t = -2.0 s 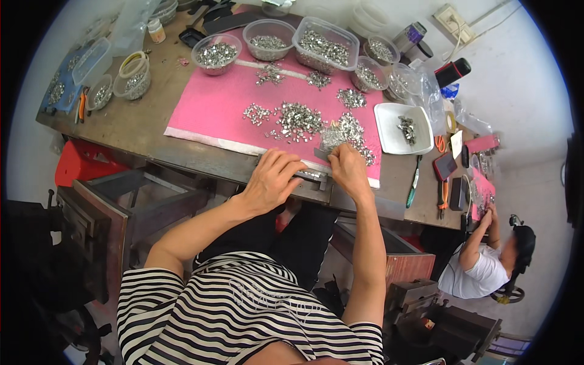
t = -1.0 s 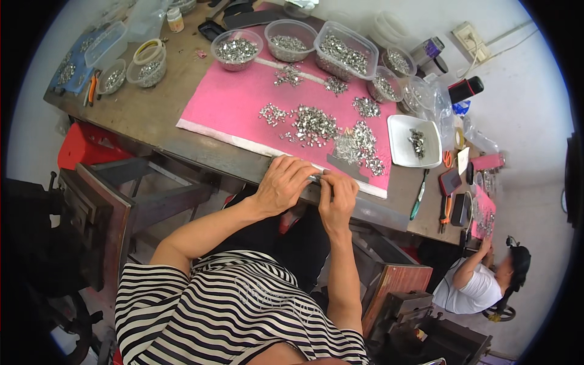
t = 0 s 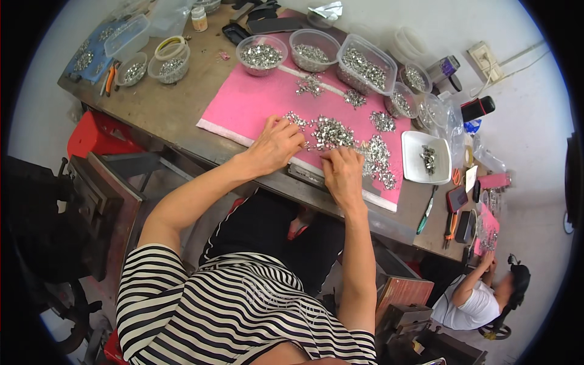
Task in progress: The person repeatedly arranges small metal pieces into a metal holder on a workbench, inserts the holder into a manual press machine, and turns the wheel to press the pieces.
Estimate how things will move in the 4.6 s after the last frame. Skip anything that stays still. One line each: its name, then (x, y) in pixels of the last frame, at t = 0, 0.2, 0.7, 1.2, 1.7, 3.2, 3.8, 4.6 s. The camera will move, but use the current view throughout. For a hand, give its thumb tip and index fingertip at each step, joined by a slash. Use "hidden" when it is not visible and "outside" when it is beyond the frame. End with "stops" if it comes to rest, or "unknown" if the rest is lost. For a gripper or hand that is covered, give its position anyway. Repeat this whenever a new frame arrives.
long dark metal holder: (308, 176) (308, 176) (308, 176) (318, 180) (308, 177) (318, 180) (320, 182) (312, 178)
left hand: (300, 149)/(300, 145) (304, 165)/(304, 162) (309, 178)/(309, 172) (311, 179)/(309, 175) (304, 159)/(307, 151) (311, 174)/(311, 172) (315, 181)/(316, 177) (306, 148)/(306, 140)
right hand: (324, 159)/(324, 156) (326, 165)/(326, 162) (329, 167)/(330, 164) (324, 180)/(326, 177) (319, 182)/(321, 179) (329, 182)/(331, 179) (325, 184)/(327, 181) (316, 146)/(316, 143)

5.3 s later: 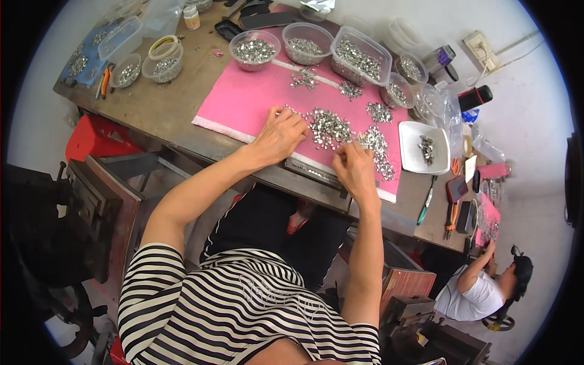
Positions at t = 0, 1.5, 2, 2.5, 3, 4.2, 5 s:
long dark metal holder: (313, 172) (325, 179) (320, 176) stops
left hand: (303, 137)/(303, 133) (317, 180)/(319, 172) (314, 182)/(322, 166) unknown
right hand: (335, 154)/(338, 154) (330, 179)/(333, 176) (329, 179)/(332, 177) (328, 179)/(330, 174) (350, 184)/(357, 174) (337, 161)/(341, 156) (348, 174)/(350, 170)

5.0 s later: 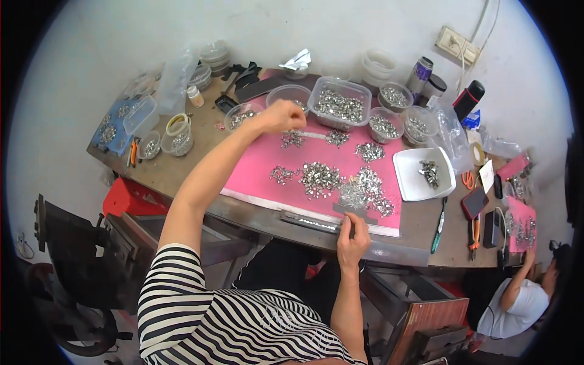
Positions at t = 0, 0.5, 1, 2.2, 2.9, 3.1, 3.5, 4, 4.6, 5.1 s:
black pouch with strap: (364, 348) (364, 348) (364, 348) (364, 348) (364, 348) (364, 348) (355, 349) (353, 349) (342, 353) (344, 350)
left hand: (300, 124)/(300, 122) (292, 143)/(292, 138) (283, 128)/(284, 124) (221, 167)/(222, 158) (230, 173)/(232, 165) stops
right hand: (346, 218)/(347, 214) (340, 216)/(341, 210) (336, 211)/(337, 211) (325, 216)/(328, 214) (340, 264)/(349, 262) (353, 322)/(354, 322) (351, 343)/(346, 351) (344, 354)/(340, 356) outside (332, 364)/(333, 364)

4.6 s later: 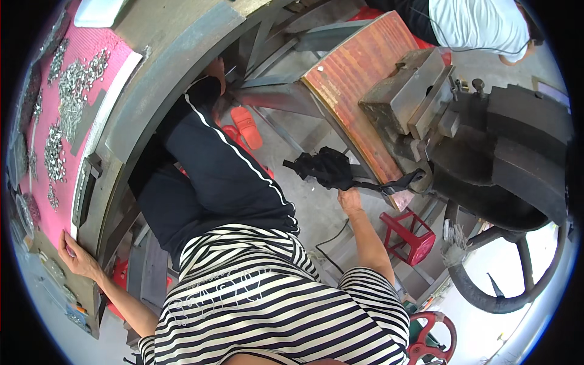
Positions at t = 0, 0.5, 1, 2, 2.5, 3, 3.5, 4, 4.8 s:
black pouch with strap: (328, 168) (327, 164) (319, 170) (325, 159) (327, 159) (329, 155) (330, 157) (327, 155) hidden
right hand: (338, 190)/(340, 193) (334, 188)/(334, 187) (333, 188)/(327, 173) (340, 166)/(333, 160) (342, 166)/(335, 159) (347, 166)/(342, 162) (349, 168)/(344, 165) (348, 161)/(341, 164) (152, 165)/(143, 164)

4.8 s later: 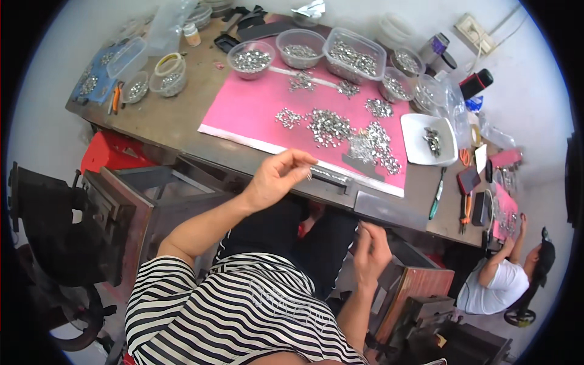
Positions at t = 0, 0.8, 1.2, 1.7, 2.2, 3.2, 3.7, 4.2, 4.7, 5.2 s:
long dark metal holder: (325, 176) (325, 176) (325, 176) (319, 174) (318, 173) (423, 316) (420, 318) (425, 320) stops
left hand: (306, 170)/(312, 160) (319, 194)/(323, 189) (321, 198)/(322, 203) (306, 184)/(307, 177) (300, 178)/(298, 158) (434, 292)/(440, 293) (433, 312)/(439, 311) (400, 329)/(431, 311) (404, 332)/(432, 319) (406, 331)/(434, 316)
right hand: (363, 231)/(363, 226) (327, 199)/(329, 196) (326, 204)/(328, 199) (340, 179)/(341, 176) (343, 189)/(345, 173) (401, 331)/(408, 338) (405, 330)/(412, 338) outside unknown

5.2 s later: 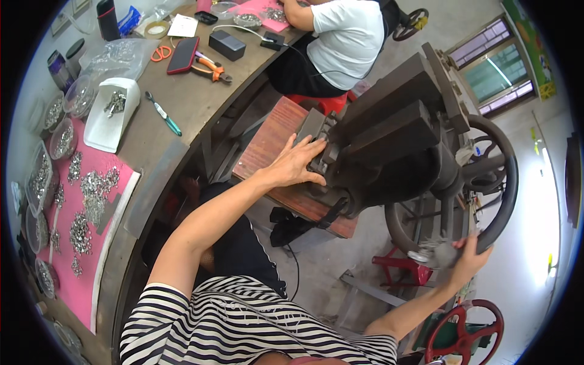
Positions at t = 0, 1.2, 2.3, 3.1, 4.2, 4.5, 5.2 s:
long dark metal holder: (326, 155) (315, 151) (275, 156) (122, 243) (119, 246) (115, 249) (115, 249)
left hand: (320, 184)/(321, 141) (318, 149)/(330, 127) (262, 161)/(262, 148) (122, 261)/(110, 255) (108, 307)/(105, 297) (116, 284)/(109, 281) (120, 263)/(97, 258)
right hand: (472, 227)/(476, 229) (504, 164)/(514, 153) (417, 191)/(419, 180) (137, 225)/(122, 221) (132, 231)/(119, 216) (131, 230)/(119, 215) (120, 227)/(113, 228)

